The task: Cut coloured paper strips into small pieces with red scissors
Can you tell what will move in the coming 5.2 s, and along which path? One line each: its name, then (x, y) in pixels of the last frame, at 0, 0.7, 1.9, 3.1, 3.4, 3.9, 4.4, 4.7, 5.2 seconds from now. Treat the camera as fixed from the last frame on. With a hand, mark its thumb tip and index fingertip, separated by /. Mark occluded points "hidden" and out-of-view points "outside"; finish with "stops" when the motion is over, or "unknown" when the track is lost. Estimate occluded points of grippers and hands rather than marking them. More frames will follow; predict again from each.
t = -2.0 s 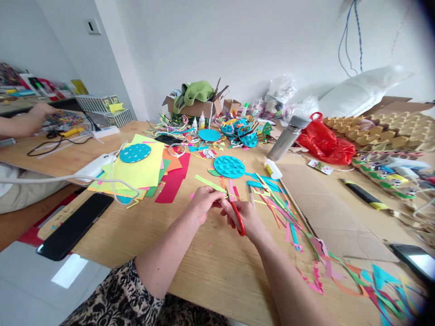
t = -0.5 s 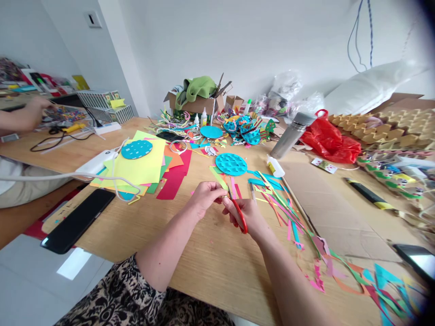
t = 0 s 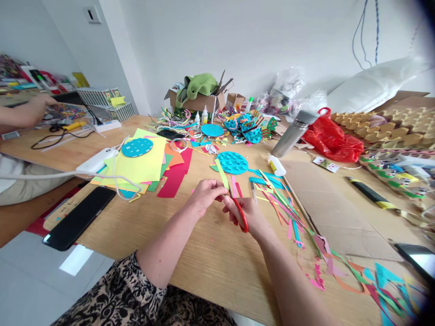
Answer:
yellow-green paper strip: (222, 175) (222, 176) (229, 173) (241, 178) (241, 179) (244, 185) (244, 185) (247, 187) (247, 188)

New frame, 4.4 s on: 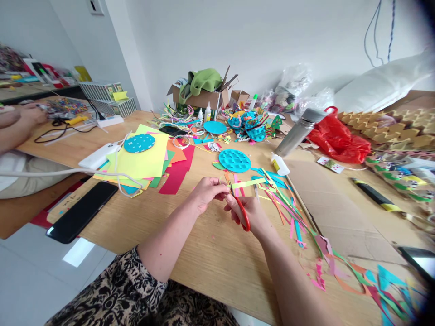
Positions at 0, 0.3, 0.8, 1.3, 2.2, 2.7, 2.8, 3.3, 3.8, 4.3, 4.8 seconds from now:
yellow-green paper strip: (247, 183) (250, 186) (250, 187) (249, 199) (249, 202) stops

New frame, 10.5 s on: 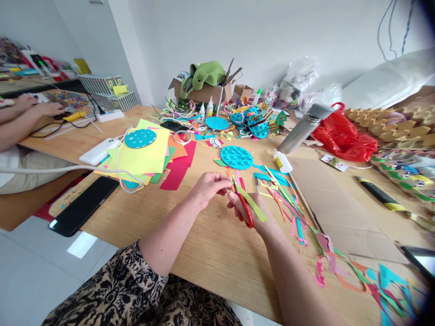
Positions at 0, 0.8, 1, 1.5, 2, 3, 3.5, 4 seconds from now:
red scissors: (243, 206) (244, 206) (243, 206) (243, 205) (243, 205) (244, 204) (243, 204) (226, 209)
yellow-green paper strip: (251, 202) (251, 202) (252, 202) (252, 202) (250, 202) (252, 201) (251, 202) (234, 216)
left hand: (232, 184)/(231, 185) (234, 185)/(232, 186) (234, 185)/(232, 186) (233, 184)/(232, 186) (232, 184)/(231, 185) (198, 185)/(197, 187) (200, 176)/(200, 178) (226, 179)/(223, 194)
right hand: (227, 195)/(230, 210) (228, 194)/(230, 209) (227, 194)/(230, 209) (227, 194)/(231, 210) (227, 196)/(231, 209) (229, 193)/(232, 208) (228, 194)/(233, 207) (216, 209)/(230, 214)

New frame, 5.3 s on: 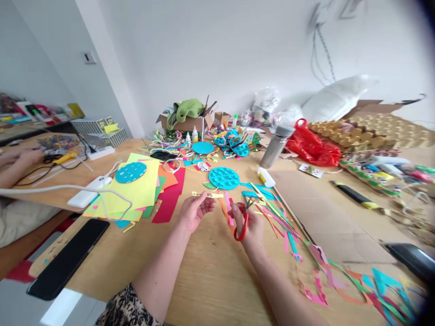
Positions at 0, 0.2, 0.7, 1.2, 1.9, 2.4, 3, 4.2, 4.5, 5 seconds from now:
red scissors: (242, 220) (244, 218) (251, 215) (261, 228) (329, 261) (338, 297) (331, 290) (220, 217) (215, 212) (213, 225)
yellow-green paper strip: (212, 195) (227, 196) (225, 216) (247, 225) (282, 225) (295, 239) (301, 240) (196, 192) (196, 192) (189, 189)
left hand: (207, 192)/(212, 195) (214, 197)/(219, 200) (221, 201)/(225, 205) (251, 231)/(243, 223) (291, 242)/(278, 234) (307, 258)/(289, 247) (314, 262)/(296, 253) (204, 205)/(199, 204) (203, 204)/(200, 206) (201, 198)/(198, 200)
right hand: (233, 206)/(229, 211) (231, 203)/(226, 208) (237, 203)/(239, 209) (251, 220)/(258, 228) (303, 245)/(309, 256) (316, 298)/(342, 308) (308, 291)/(337, 301) (204, 210)/(208, 217) (201, 207)/(206, 214) (199, 213)/(205, 230)

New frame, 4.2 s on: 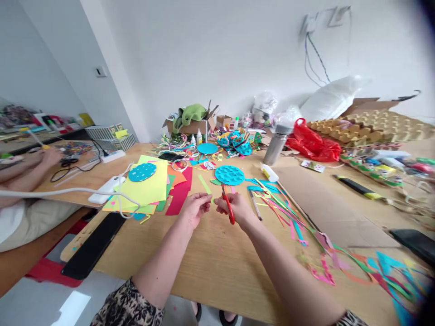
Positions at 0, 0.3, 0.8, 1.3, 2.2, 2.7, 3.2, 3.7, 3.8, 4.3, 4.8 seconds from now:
red scissors: (228, 207) (224, 203) (222, 216) (220, 218) (218, 212) stops
right hand: (214, 201)/(218, 208) (211, 199)/(215, 206) (209, 204)/(215, 220) (207, 208)/(214, 225) (206, 202)/(212, 218) stops

